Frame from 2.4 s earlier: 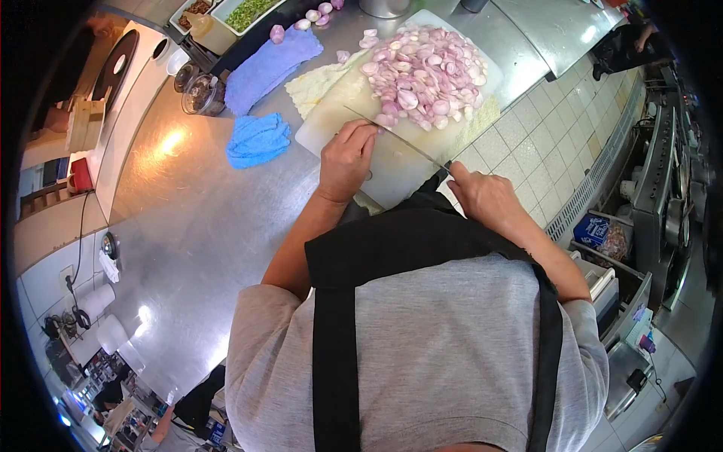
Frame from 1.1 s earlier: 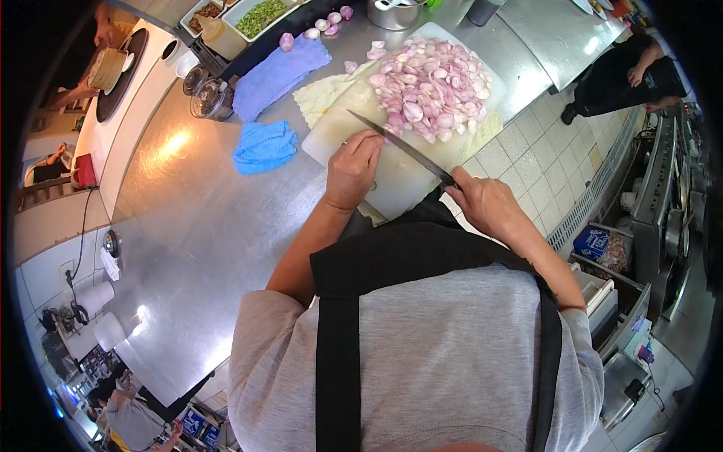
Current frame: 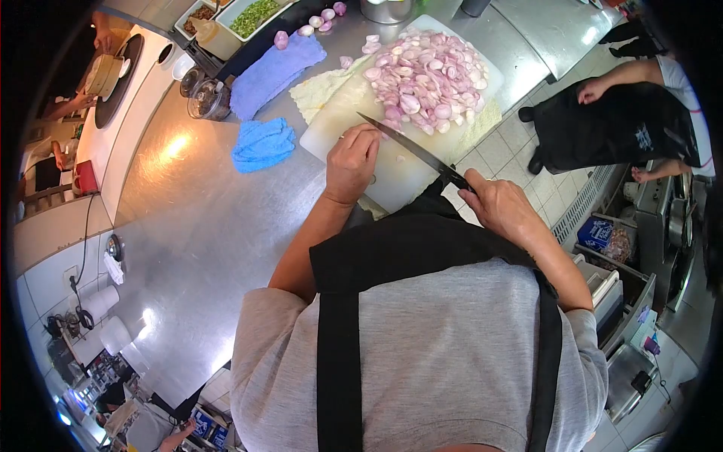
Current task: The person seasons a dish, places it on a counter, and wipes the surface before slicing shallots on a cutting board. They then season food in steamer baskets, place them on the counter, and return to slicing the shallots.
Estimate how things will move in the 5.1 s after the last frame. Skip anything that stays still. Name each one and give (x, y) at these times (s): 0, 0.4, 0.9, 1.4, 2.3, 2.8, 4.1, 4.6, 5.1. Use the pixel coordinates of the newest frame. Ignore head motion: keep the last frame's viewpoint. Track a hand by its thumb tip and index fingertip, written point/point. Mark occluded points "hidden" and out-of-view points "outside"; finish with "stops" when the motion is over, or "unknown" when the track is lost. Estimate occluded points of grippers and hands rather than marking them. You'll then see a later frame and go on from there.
black-handled kitchen knife: (423, 154) (414, 151) (428, 142) (430, 139) (413, 148) (414, 150) (412, 153) (424, 147) (421, 163)
peeled shallot: (325, 26) (325, 26) (325, 26) (328, 23) (381, 137) (379, 136) (375, 140) (372, 137) (372, 143)
left hand: (375, 138)/(377, 135) (376, 139)/(378, 134) (318, 88)/(318, 81) (336, 29)/(337, 22) (380, 139)/(381, 133) (378, 138)/(378, 134) (376, 141)/(376, 137) (377, 139)/(372, 135) (373, 145)/(374, 140)
right hand: (463, 193)/(476, 186) (451, 193)/(463, 184) (472, 181)/(480, 171) (466, 174)/(477, 170) (449, 189)/(460, 185) (458, 194)/(469, 187) (453, 195)/(466, 189) (462, 193)/(475, 186) (457, 205)/(471, 197)

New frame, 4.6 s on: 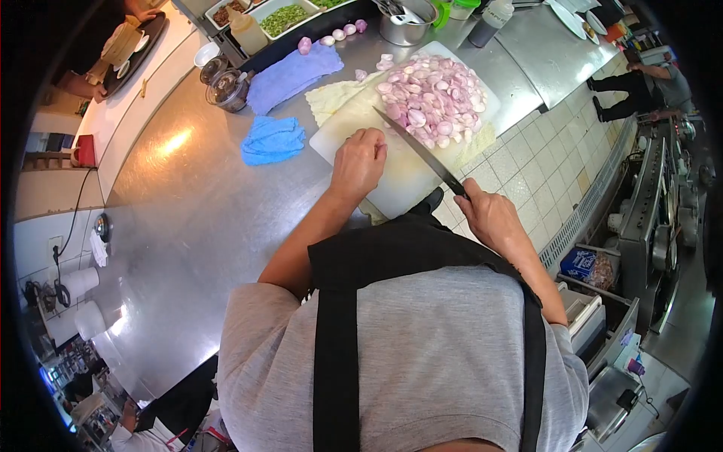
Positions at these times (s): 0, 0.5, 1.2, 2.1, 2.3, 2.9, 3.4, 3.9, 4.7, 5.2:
black-handled kitchen knife: (427, 156) (422, 171) (416, 168) (418, 171) (419, 174) (426, 165) (440, 158) (431, 167) (415, 177) (416, 176)
peeled shallot: (381, 142) (381, 148) (379, 147) (379, 147) (378, 147) (380, 147) (382, 112) (365, 135) (383, 148) (384, 148)
left hand: (384, 146)/(380, 141) (380, 150)/(382, 146) (379, 149)/(379, 147) (378, 149)/(377, 148) (379, 150)/(378, 149) (377, 149)/(376, 146) (382, 118)/(379, 107) (368, 140)/(364, 135) (380, 155)/(379, 152) (379, 156)/(380, 153)
right hand: (459, 200)/(470, 195) (453, 212)/(466, 205) (447, 206)/(460, 200) (449, 210)/(462, 204) (450, 213)/(463, 207) (453, 206)/(466, 202) (464, 206)/(477, 203) (457, 202)/(466, 198) (441, 202)/(438, 216) (443, 199)/(441, 216)

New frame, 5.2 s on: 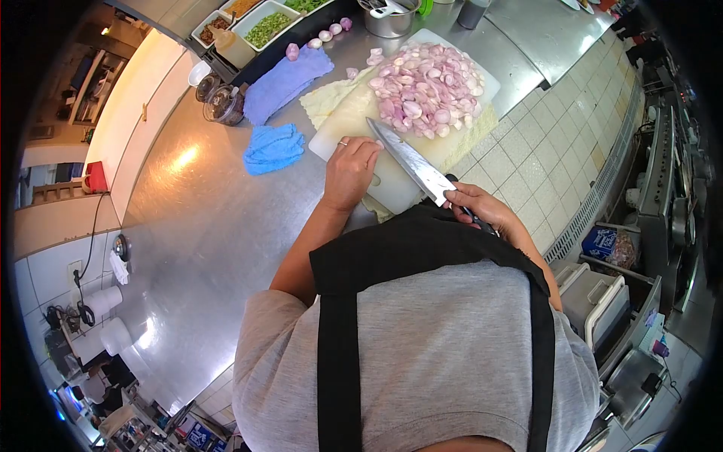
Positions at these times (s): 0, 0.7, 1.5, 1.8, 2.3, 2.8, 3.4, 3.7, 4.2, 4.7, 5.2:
black-handled kitchen knife: (418, 168) (413, 164) (430, 160) (419, 175) (424, 168) (425, 167) (417, 166) (428, 172) (425, 168) (415, 165) (408, 162)
peeled purple shallot: (346, 23) (346, 23) (346, 23) (346, 23) (343, 14) (362, 50) (378, 148) stops
left hand: (377, 152)/(378, 149) (377, 151)/(377, 149) (376, 141)/(378, 137) (341, 72)/(342, 66) (351, 24)/(347, 25) (363, 55)/(363, 44) (377, 156)/(379, 143) (378, 155)/(381, 142) (378, 155)/(380, 141) (376, 158)/(379, 143) (375, 159)/(375, 145)
right hand: (447, 190)/(447, 207) (438, 194)/(442, 205) (462, 200)/(475, 198) (454, 212)/(467, 204) (457, 206)/(470, 203) (455, 209)/(465, 204) (446, 205)/(458, 198) (462, 211)/(473, 204) (462, 208)/(473, 200) (452, 206)/(462, 200) (442, 203)/(455, 197)

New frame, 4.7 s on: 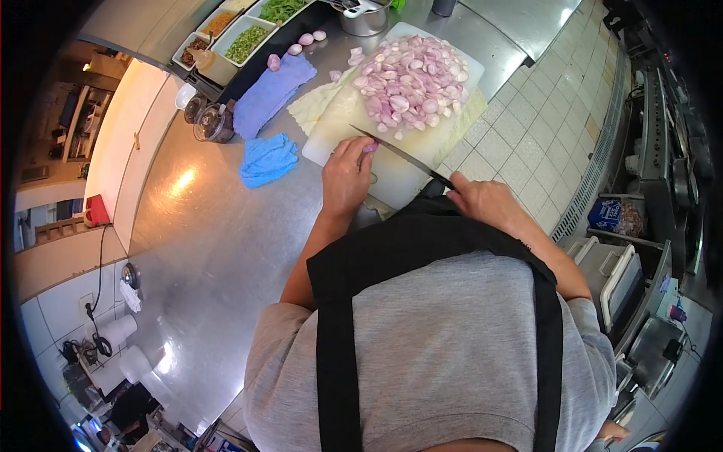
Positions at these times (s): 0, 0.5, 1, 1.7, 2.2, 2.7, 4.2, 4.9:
black-handled kitchen knife: (409, 158) (401, 156) (403, 158) (390, 151) (394, 156) (399, 157) (417, 157) (410, 163)
left hand: (369, 156)/(370, 140) (368, 157)/(366, 143) (368, 155)/(366, 143) (368, 154)/(365, 143) (368, 155)/(364, 143) (367, 155)/(362, 144) (359, 156)/(354, 146) (371, 155)/(371, 147)
right hand: (451, 194)/(461, 187) (441, 192)/(453, 185) (445, 193)/(456, 185) (429, 184)/(438, 175) (432, 190)/(443, 180) (441, 191)/(453, 181) (455, 192)/(466, 185) (450, 196)/(461, 190)

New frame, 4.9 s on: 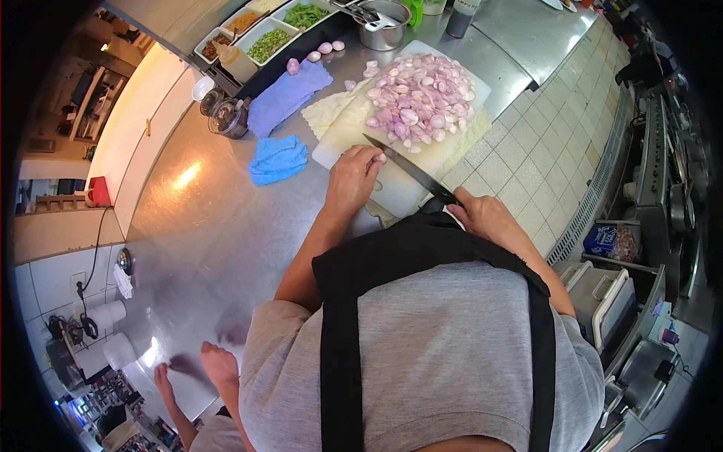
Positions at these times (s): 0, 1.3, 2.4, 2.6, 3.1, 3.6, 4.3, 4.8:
black-handled kitchen knife: (416, 173) (408, 170) (405, 165) (415, 164) (412, 166) (406, 162) stops
right hand: (451, 207)/(462, 202) (439, 203)/(448, 197) (433, 192)/(439, 188) (442, 195)/(452, 190) (447, 201)/(459, 195) (442, 197)/(453, 190) (439, 197)/(449, 191) (436, 195)/(447, 189)

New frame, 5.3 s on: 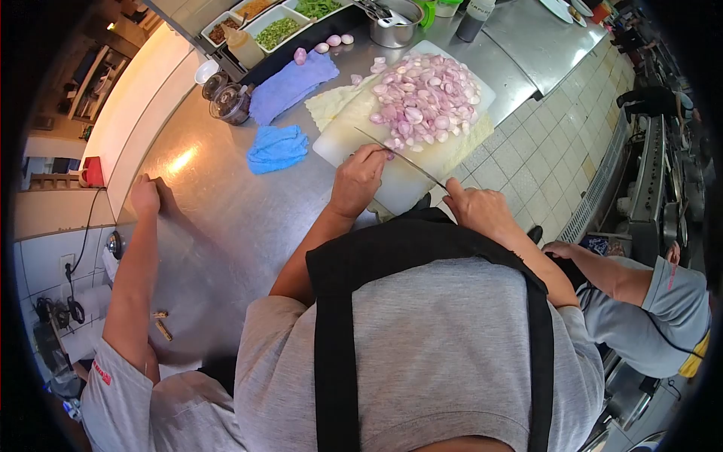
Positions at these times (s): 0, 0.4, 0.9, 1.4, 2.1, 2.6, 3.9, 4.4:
right hand: (446, 202)/(458, 193) (448, 207)/(459, 198) (447, 200)/(459, 194) (433, 191)/(444, 183) (448, 204)/(460, 197) (440, 192)/(450, 184) (446, 196)/(457, 189) (450, 199)/(461, 191)

